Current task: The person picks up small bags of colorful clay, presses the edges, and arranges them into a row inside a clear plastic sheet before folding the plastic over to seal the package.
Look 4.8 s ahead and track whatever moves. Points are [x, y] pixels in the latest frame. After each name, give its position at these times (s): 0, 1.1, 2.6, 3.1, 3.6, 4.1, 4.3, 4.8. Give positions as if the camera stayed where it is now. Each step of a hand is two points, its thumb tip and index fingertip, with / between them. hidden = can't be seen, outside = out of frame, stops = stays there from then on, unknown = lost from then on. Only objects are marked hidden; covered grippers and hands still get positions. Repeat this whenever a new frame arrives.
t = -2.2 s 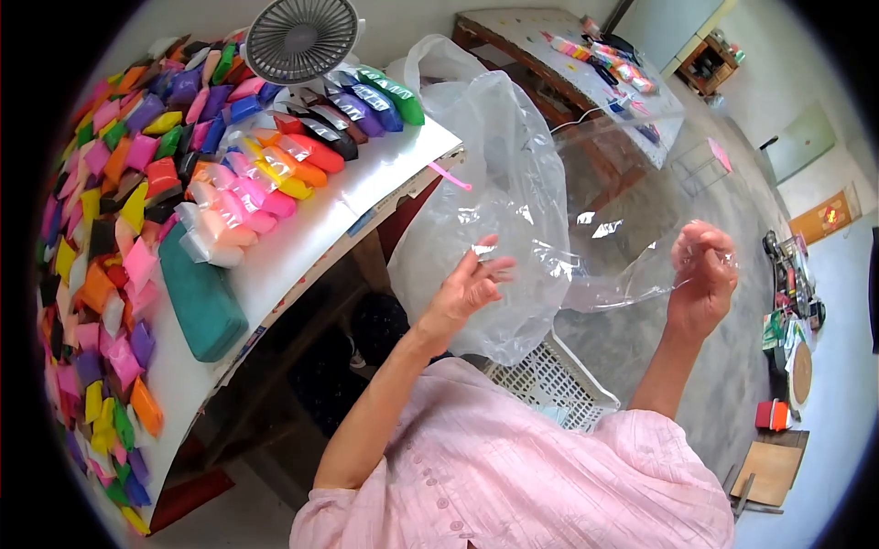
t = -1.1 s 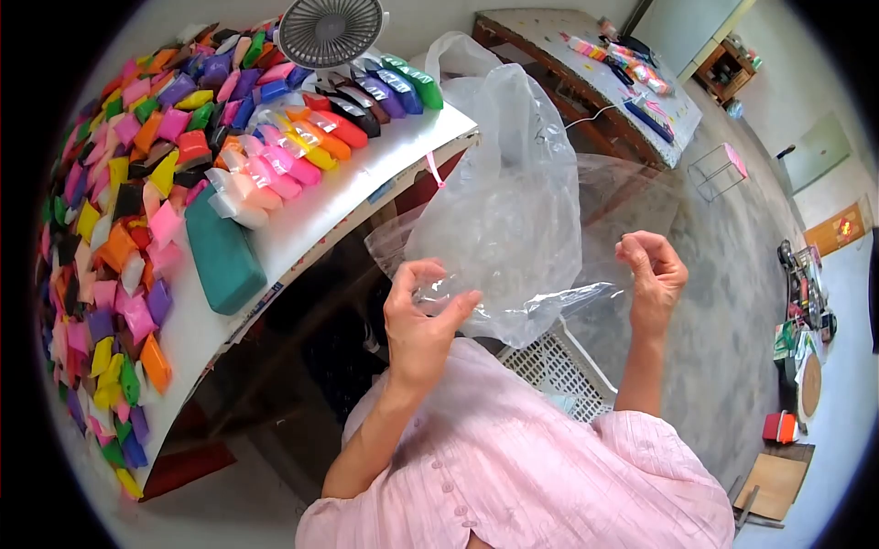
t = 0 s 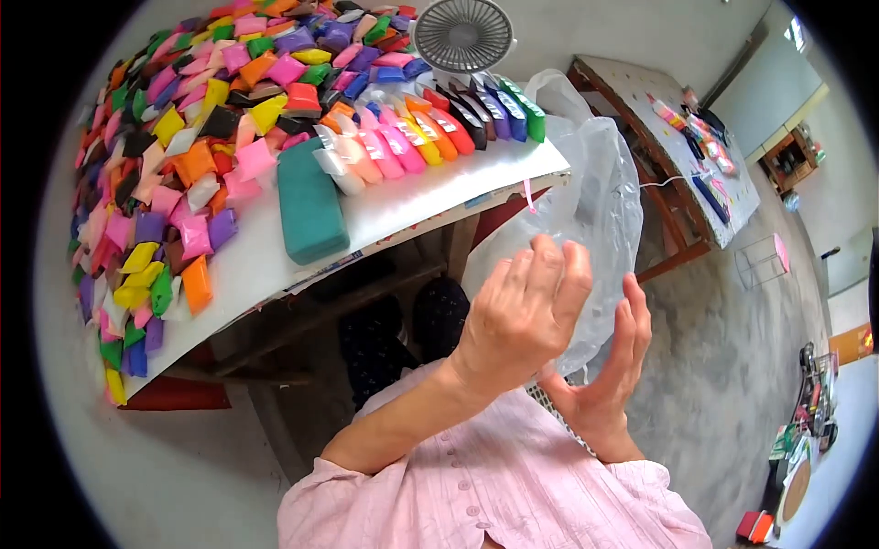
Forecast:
clear plastic packaging sleeve: [570, 323] [454, 292] [449, 213] [461, 213] [464, 212] [475, 209] [458, 207] [460, 205]
left hand: [551, 276]/[569, 242] [378, 292]/[379, 264] [442, 248]/[408, 212] [433, 238]/[397, 198] [460, 230]/[398, 197] [454, 235]/[405, 196] [485, 240]/[479, 191] [501, 213]/[507, 180]
right hand: [531, 360]/[617, 302] [623, 395]/[725, 408] [474, 211]/[479, 179] [502, 199]/[523, 169] [511, 191]/[534, 163] [505, 196]/[525, 163] [499, 194]/[514, 165] [511, 199]/[531, 172]

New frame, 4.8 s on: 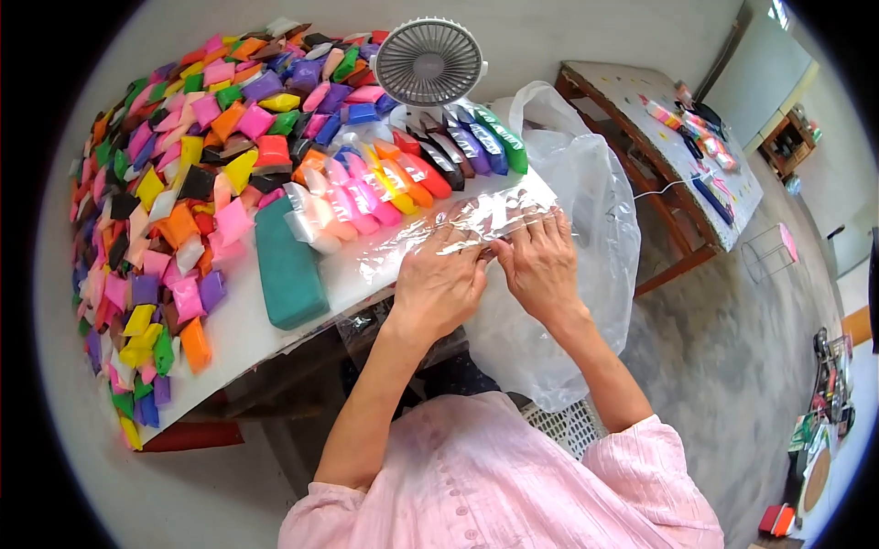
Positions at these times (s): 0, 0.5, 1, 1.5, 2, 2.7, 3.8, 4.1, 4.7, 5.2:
green and blue clay packets: [499, 143] [499, 143] [499, 143] [491, 134] [492, 134] [547, 217] [505, 196] [507, 195] [508, 192] [500, 194]
left hand: [482, 262]/[486, 225] [479, 258]/[477, 212] [479, 257]/[476, 214] [479, 258]/[475, 213] [479, 258]/[475, 213] [480, 253]/[485, 199] [469, 256]/[475, 215] [486, 230]/[485, 193] [497, 239]/[491, 200] [499, 240]/[488, 201]
right hand: [493, 243]/[513, 211] [500, 249]/[499, 223] [479, 147]/[520, 128] [487, 153]/[507, 140] [496, 151]/[517, 140] [549, 232]/[571, 193] [504, 215]/[532, 198] [504, 212]/[533, 197] [512, 214]/[538, 204] [513, 214]/[542, 196]

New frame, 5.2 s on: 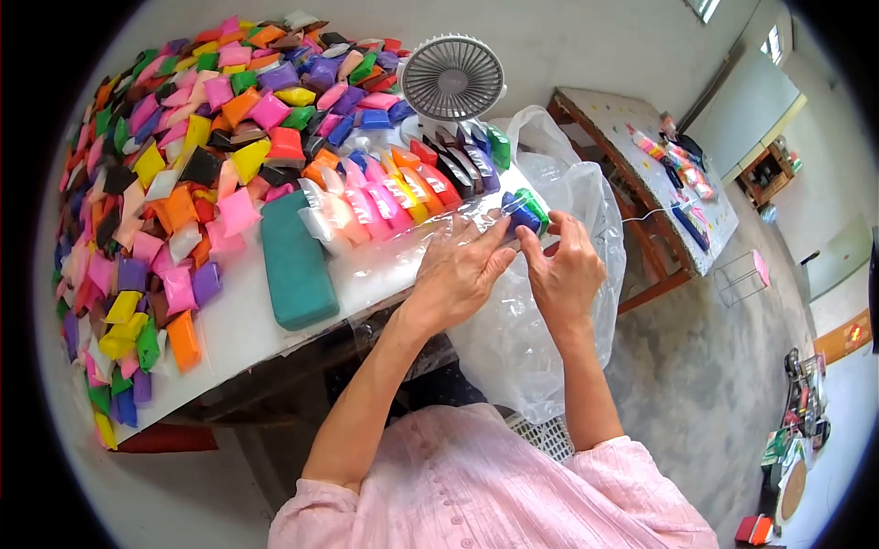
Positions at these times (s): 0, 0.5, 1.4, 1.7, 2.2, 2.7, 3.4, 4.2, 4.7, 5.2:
purple and brown clay packets: [477, 167] [477, 167] [477, 167] [474, 161] [474, 157] [472, 151] [517, 241] [494, 226] stops
left hand: [512, 255]/[500, 218] [505, 249]/[498, 213] [504, 257]/[506, 214] [501, 257]/[506, 214] [499, 259]/[506, 212] [492, 255]/[505, 213] [470, 250]/[492, 203] [458, 253]/[458, 216] [478, 249]/[475, 215] [476, 257]/[477, 221]
right hand: [524, 232]/[551, 217] [518, 224]/[541, 228] [469, 162]/[498, 149] [474, 167]/[496, 162] [473, 168]/[495, 166] [478, 167]/[497, 166] [517, 246]/[532, 230] [494, 244]/[519, 224] [493, 247]/[518, 236] [478, 184]/[509, 180]

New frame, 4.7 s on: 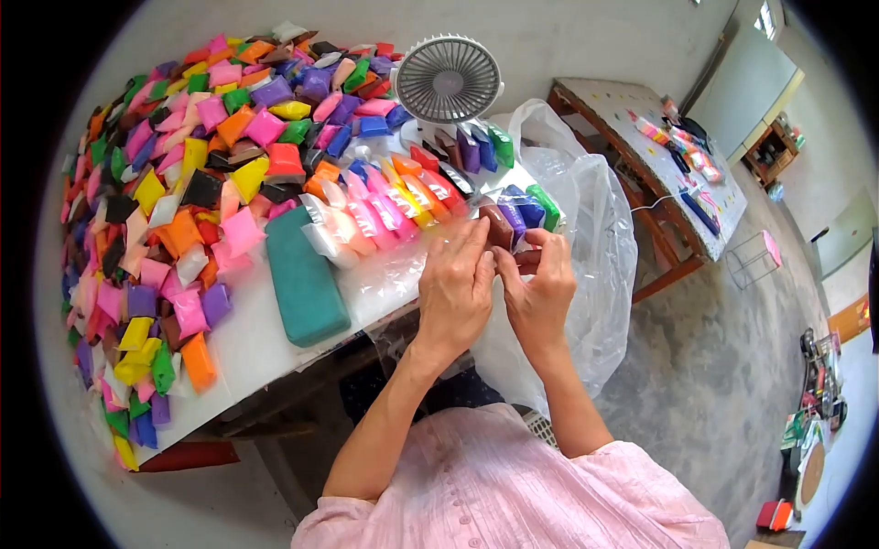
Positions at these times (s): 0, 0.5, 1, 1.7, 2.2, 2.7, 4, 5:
black and red clay packets: [452, 188] [452, 188] [452, 182] [513, 206] [493, 253] [485, 247] [473, 229] [478, 235]
left hand: [486, 254]/[481, 220] [484, 262]/[483, 225] [478, 268]/[487, 224] [473, 268]/[485, 228] [453, 259]/[460, 210] [450, 271]/[451, 253] [452, 274]/[449, 233] [452, 269]/[457, 230]
right hand: [501, 250]/[526, 237] [481, 189]/[513, 182] [442, 183]/[474, 175] [512, 207]/[520, 194] [489, 268]/[519, 239] [482, 261]/[514, 239] [470, 259]/[485, 258] [402, 207]/[442, 194]

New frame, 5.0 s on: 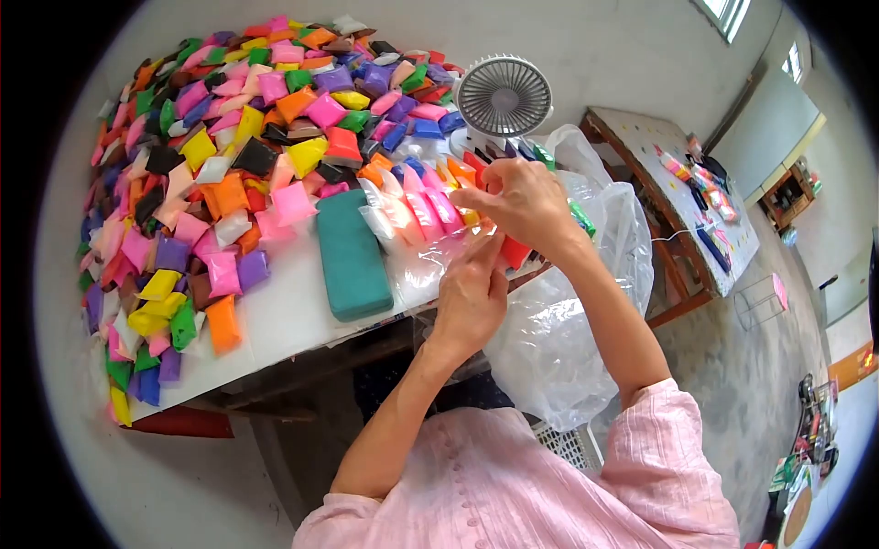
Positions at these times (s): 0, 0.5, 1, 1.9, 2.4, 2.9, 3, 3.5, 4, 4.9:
orange and yellow clay packets: [468, 200] [466, 200] [489, 180] [508, 256] [497, 240] [500, 240] [500, 241] [489, 248] stops
left hand: [496, 266]/[504, 231] [490, 270]/[502, 228] [490, 268]/[500, 232] [476, 264]/[476, 231] [477, 268]/[472, 240] [478, 270]/[474, 241] [477, 271]/[472, 241] [480, 267]/[477, 240] [476, 270]/[473, 239] [483, 284]/[479, 243]
right hand: [459, 203]/[493, 198] [464, 206]/[491, 198] [493, 188]/[511, 183] [503, 273]/[527, 253] [490, 270]/[511, 266] [495, 273]/[510, 267] [497, 280]/[511, 272] [491, 313]/[499, 306] [491, 317]/[496, 311] [411, 219]/[462, 211]

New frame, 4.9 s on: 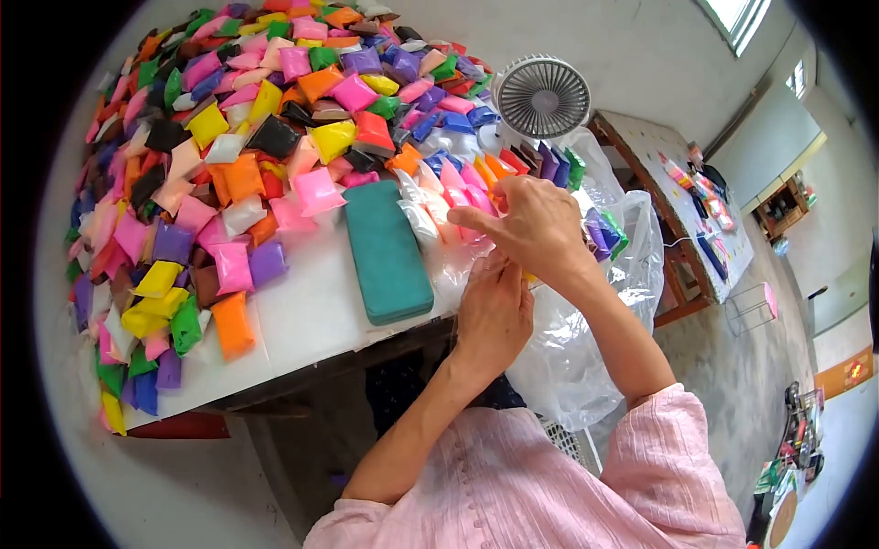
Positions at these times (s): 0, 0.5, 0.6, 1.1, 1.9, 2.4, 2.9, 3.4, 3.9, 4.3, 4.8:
clear plastic packaging sleeve: [519, 264] [522, 264] [523, 264] [523, 264] [538, 266] [543, 269] [544, 265] [546, 263] [547, 262] [544, 263] [539, 266]
two pink clay packets: [470, 206] [472, 206] [473, 203] [507, 190] [537, 275] [525, 272] [515, 264] [513, 256] [513, 248] [513, 250] hidden
left hand: [525, 289]/[523, 247] [520, 290]/[523, 252] [521, 289]/[524, 251] [517, 282]/[522, 252] [504, 296]/[508, 246] [506, 296]/[502, 244] [519, 292]/[494, 243] [522, 292]/[494, 250] [525, 291]/[487, 251] [521, 293]/[488, 251] [515, 315]/[509, 272]
right hand: [458, 218]/[506, 213] [471, 219]/[506, 216] [472, 222]/[503, 215] [516, 199]/[540, 200] [535, 293]/[556, 275] [519, 297]/[545, 278] [508, 289]/[539, 282] [510, 282]/[537, 279] [517, 281]/[532, 276] [540, 284]/[548, 276] [415, 234]/[461, 227]

